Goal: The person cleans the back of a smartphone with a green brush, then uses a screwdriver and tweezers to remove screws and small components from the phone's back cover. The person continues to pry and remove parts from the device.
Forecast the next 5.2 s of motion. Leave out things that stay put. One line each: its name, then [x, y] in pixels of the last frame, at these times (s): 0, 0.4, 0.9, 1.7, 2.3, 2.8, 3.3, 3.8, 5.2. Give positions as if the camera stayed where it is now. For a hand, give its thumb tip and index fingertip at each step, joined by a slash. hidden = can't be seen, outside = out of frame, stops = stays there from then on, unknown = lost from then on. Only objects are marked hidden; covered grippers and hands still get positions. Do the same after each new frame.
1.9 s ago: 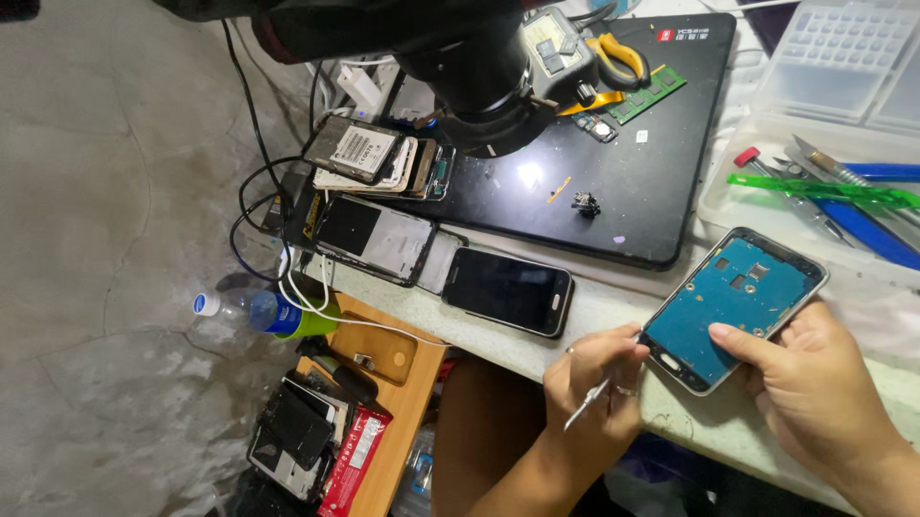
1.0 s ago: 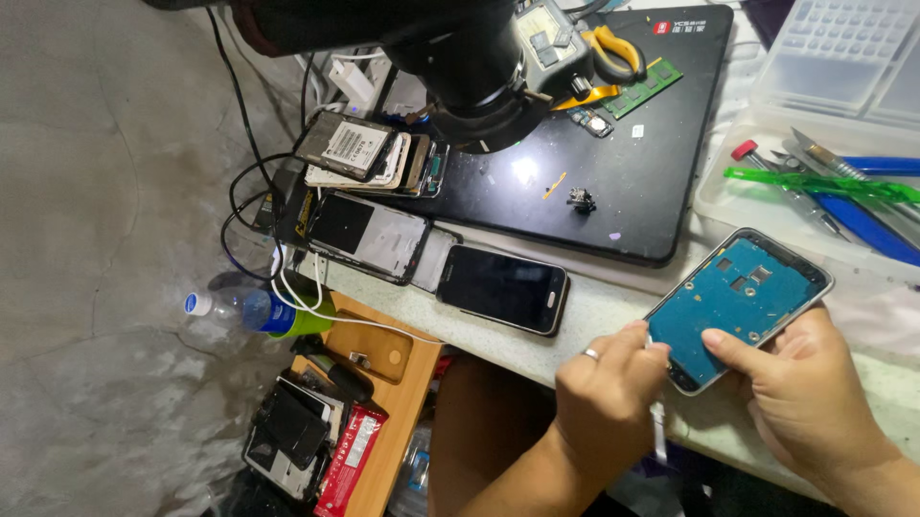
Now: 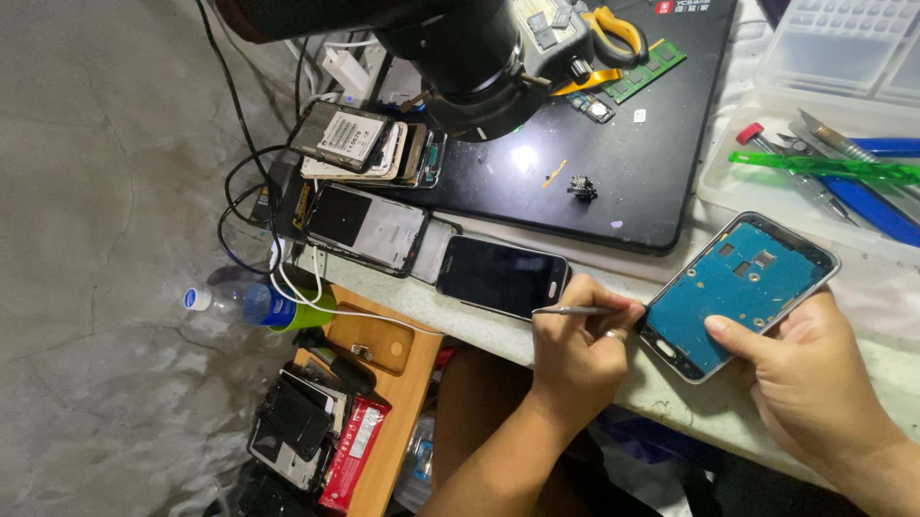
opened smartphone with teal board and white back: [737, 297] [735, 296] [741, 293] [725, 342] [727, 345] [726, 345] [717, 349] [715, 349] [758, 341]
thin metal pry tool: [589, 310] [660, 410] [634, 394] [648, 338] [666, 338] [640, 314] [683, 339] [700, 319] [657, 327]
left hand: [637, 307]/[624, 309] [667, 355]/[662, 349] [655, 351]/[655, 336] [680, 320]/[673, 308] [688, 325]/[679, 318] [682, 299]/[667, 295] [712, 323]/[700, 317] [707, 334]/[699, 327] [690, 308]/[683, 300]
right hand: [716, 319]/[730, 274] [709, 314]/[718, 281] [721, 307]/[712, 285] [715, 314]/[698, 294] [715, 321]/[703, 291] [718, 324]/[708, 291] [708, 324]/[703, 303] [716, 330]/[704, 298] [771, 297]/[744, 274]

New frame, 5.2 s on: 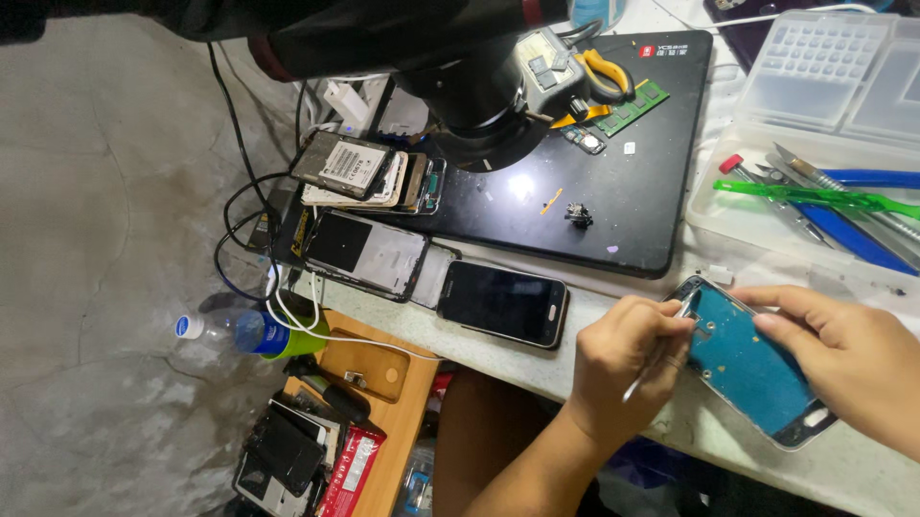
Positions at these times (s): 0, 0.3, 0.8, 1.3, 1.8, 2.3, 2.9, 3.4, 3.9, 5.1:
thin metal pry tool: [658, 349] [676, 359] [673, 333] [666, 337] [679, 336] [679, 344] [675, 347] [651, 358] [660, 370] [630, 326]
left hand: [689, 330]/[682, 323] [690, 356]/[688, 348] [702, 307]/[688, 312] [706, 313]/[691, 313] [706, 309]/[693, 314] [704, 322]/[690, 332] [701, 324]/[690, 330] [688, 332]/[669, 333] [693, 342]/[681, 341] [666, 309]/[656, 306]
right hand: [758, 319]/[732, 298] [761, 309]/[735, 295] [760, 309]/[736, 297] [755, 306]/[739, 298] [760, 313]/[738, 297] [749, 310]/[734, 297] [753, 314]/[734, 299] [739, 326]/[740, 317] [711, 314]/[713, 304] [828, 322]/[852, 336]

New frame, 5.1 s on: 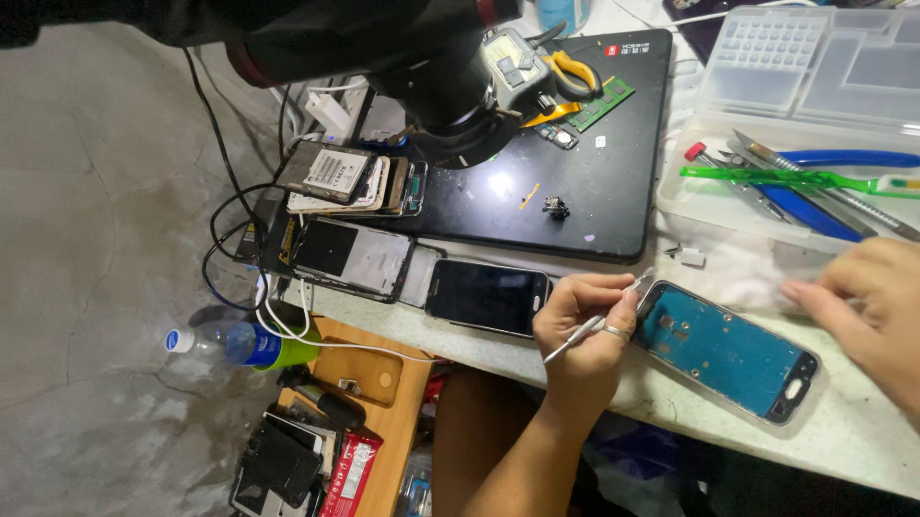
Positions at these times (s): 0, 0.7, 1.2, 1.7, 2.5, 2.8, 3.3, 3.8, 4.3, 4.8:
opened smartphone with teal board and white back: [723, 352] [723, 352] [702, 362] [701, 348] [701, 347] [700, 350] [706, 359] [707, 362] [707, 364] [693, 358]
thin metal pry tool: [599, 317] [596, 309] [602, 316] [693, 362] [705, 377] [665, 354] [643, 334] [661, 374] [683, 396] [665, 364]
left hand: [632, 299]/[622, 297] [629, 296]/[613, 287] [647, 305]/[625, 297] [723, 365]/[723, 349] [736, 365]/[720, 371] [701, 345]/[689, 337] [680, 321]/[668, 314] [692, 358]/[671, 360] [703, 387]/[695, 386] [703, 344]/[682, 341]
right hand: [787, 304]/[809, 316] [830, 352]/[828, 296] [761, 399]/[759, 324] [762, 380]/[752, 310] [761, 383]/[745, 314] [765, 378]/[745, 309] [744, 328]/[749, 321] [747, 334]/[763, 337] stops

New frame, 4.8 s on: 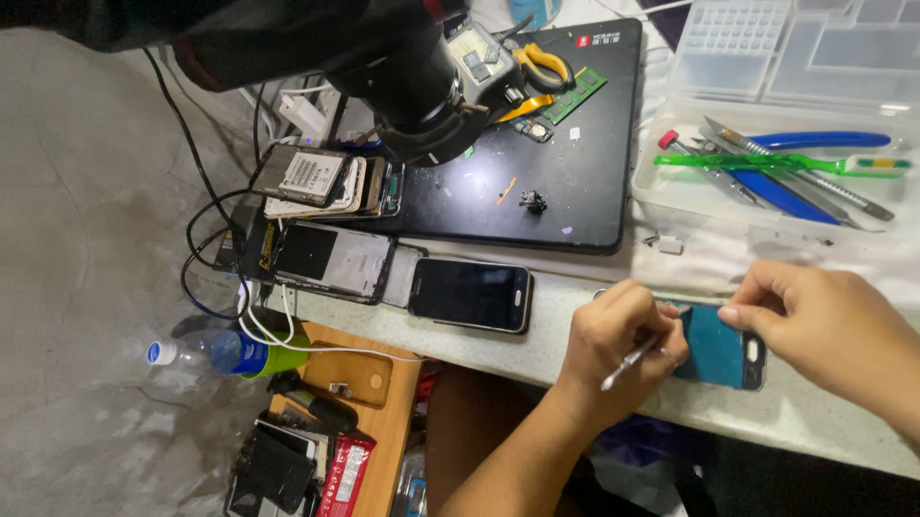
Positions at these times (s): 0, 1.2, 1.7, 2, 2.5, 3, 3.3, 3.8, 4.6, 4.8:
opened smartphone with teal board and white back: [676, 342] [688, 333] [639, 307] [688, 320] [714, 333] [729, 333] [739, 323] [741, 305] [734, 306] [735, 309]
thin metal pry tool: [645, 349] [579, 333] [545, 378] [587, 346] [591, 353] [595, 333] [592, 342] [597, 342] [584, 330] [608, 339]
left hand: [684, 328]/[662, 326] [629, 322]/[622, 308] [611, 323]/[603, 310] [631, 316]/[635, 311] [626, 322]/[650, 311] [636, 319]/[619, 281] [641, 319]/[635, 294] [650, 325]/[636, 296] [627, 332]/[610, 319] [667, 344]/[648, 333]
right hand: [731, 317]/[750, 317] [738, 309]/[746, 310] [735, 330]/[731, 267] [728, 306]/[714, 283] [741, 310]/[720, 300] [727, 317]/[726, 330] [766, 277]/[738, 297] [760, 327]/[725, 291] [768, 343]/[724, 288] [768, 343]/[725, 287]

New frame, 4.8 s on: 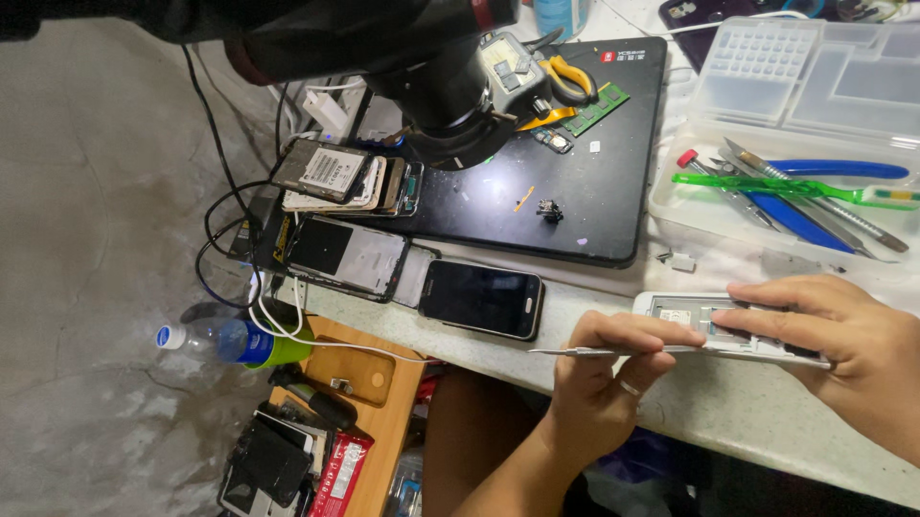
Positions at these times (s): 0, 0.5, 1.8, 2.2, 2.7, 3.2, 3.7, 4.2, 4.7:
opened smartphone with teal board and white back: [733, 327] [723, 330] [720, 326] [718, 321] [714, 327] [718, 334] [706, 344] stops
thin metal pry tool: [611, 350] [631, 358] [655, 420] [702, 456] [644, 368] [652, 371] [648, 377] [656, 393] [648, 387]
left hand: [667, 358]/[650, 347] [679, 366]/[662, 355] [701, 379]/[702, 385] [723, 402]/[723, 399] [697, 366]/[678, 358] [701, 372]/[682, 367] [696, 378]/[677, 370] [703, 386]/[691, 382] [698, 388]/[687, 381]
right hand: [764, 361]/[724, 306] [767, 358]/[726, 302] [764, 355]/[722, 299] [770, 352]/[721, 295] [747, 353]/[743, 281] [788, 315]/[756, 300] [760, 314]/[743, 329] [757, 310]/[735, 326] [757, 312]/[734, 332]

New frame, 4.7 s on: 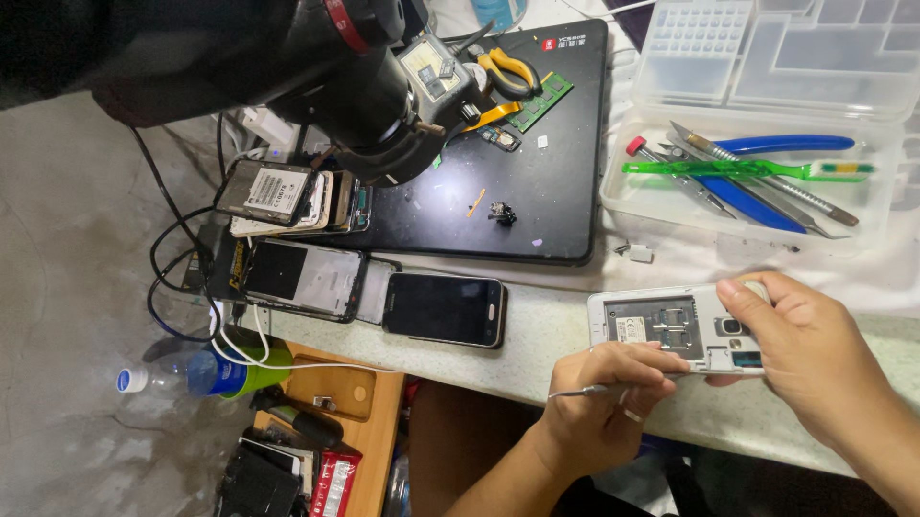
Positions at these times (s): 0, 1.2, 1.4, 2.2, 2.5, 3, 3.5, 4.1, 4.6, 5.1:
opened smartphone with teal board and white back: [681, 332] [689, 324] [690, 320] [674, 308] [685, 289] [684, 278] [686, 279] [695, 285] [693, 292] [692, 299]
thin metal pry tool: [618, 385] [614, 382] [619, 366] [599, 304] [599, 300] [593, 294] [598, 312] [612, 335] [615, 336] [601, 346]
left hand: [668, 381]/[656, 376] [686, 367]/[660, 360] [685, 350]/[664, 346] [640, 281]/[630, 275] [641, 285]/[631, 278] [640, 278]/[624, 269] [653, 294]/[633, 291] [666, 307]/[653, 302] [674, 313]/[653, 310] [664, 321]/[626, 317]
right hand: [731, 289]/[709, 311] [737, 289]/[697, 298] [745, 272]/[696, 296] [730, 372]/[669, 284] [744, 279]/[703, 278] [764, 240]/[708, 280] [766, 243]/[705, 282] [764, 253]/[717, 287] [754, 280]/[707, 285] [738, 301]/[711, 288]

